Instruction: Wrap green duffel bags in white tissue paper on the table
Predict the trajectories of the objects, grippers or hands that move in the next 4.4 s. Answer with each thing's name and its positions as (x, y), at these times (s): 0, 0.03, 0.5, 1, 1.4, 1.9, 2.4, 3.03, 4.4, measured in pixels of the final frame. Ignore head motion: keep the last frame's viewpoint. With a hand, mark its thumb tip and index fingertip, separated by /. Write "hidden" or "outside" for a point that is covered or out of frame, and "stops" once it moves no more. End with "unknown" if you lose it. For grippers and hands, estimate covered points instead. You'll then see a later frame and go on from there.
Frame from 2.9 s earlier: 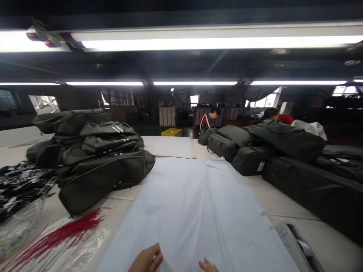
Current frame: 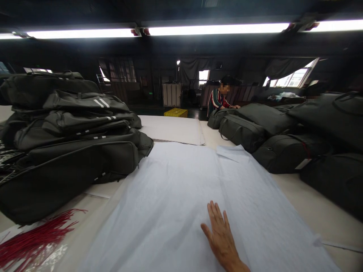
right hand: (203, 226)/(209, 206) (202, 225)/(207, 205) (197, 226)/(200, 207) (199, 226)/(198, 209) (197, 226)/(197, 207) (222, 253)/(221, 231) (218, 253)/(220, 231) outside (265, 214)/(267, 219)

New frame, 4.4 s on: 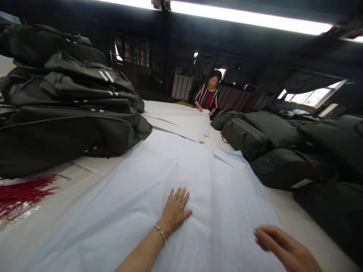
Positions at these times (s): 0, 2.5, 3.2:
right hand: (249, 224)/(251, 230) (222, 216)/(211, 227) (194, 169)/(196, 171)

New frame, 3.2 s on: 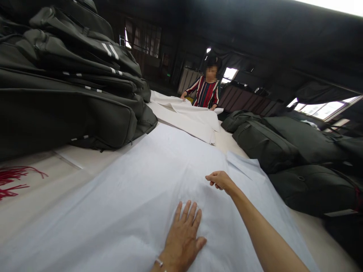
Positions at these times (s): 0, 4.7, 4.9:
left hand: (203, 238)/(203, 211) outside outside

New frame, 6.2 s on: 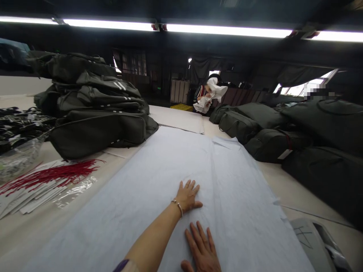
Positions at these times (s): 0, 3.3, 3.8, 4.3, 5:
left hand: (203, 205)/(199, 186) (211, 158)/(206, 151) (205, 180)/(201, 169) (207, 218)/(200, 193) (207, 225)/(200, 199)

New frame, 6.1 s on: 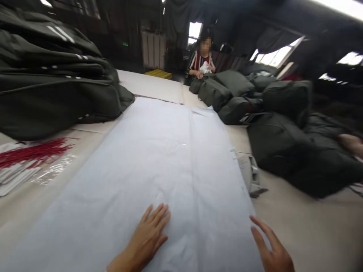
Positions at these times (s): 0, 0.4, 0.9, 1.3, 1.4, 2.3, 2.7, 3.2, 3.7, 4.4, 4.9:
white tissue paper sheet: (147, 185) (147, 185) (147, 185) (147, 185) (147, 185) (147, 185) (147, 185) (147, 185) (147, 185) (158, 176) (158, 171)
left hand: (165, 233)/(172, 215) (165, 232)/(172, 212) (173, 240)/(171, 217) (174, 242)/(172, 217) (175, 242)/(172, 218) (175, 243)/(172, 218) (174, 244)/(172, 218) (175, 245)/(172, 218) (173, 238)/(169, 211) (152, 169)/(149, 157) (146, 178)/(148, 158)
right hand: (255, 229)/(253, 217) (268, 184)/(266, 185) unknown

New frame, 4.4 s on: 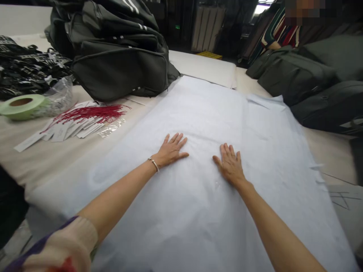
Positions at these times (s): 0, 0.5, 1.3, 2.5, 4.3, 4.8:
white tissue paper sheet: (190, 162) (192, 157) (184, 170) (181, 167) stops
left hand: (188, 153)/(187, 139) (182, 160)/(187, 139) (115, 189)/(123, 167) outside unknown
right hand: (215, 156)/(222, 146) (233, 165)/(238, 146) outside/(227, 263) (206, 204)/(214, 180) outside outside

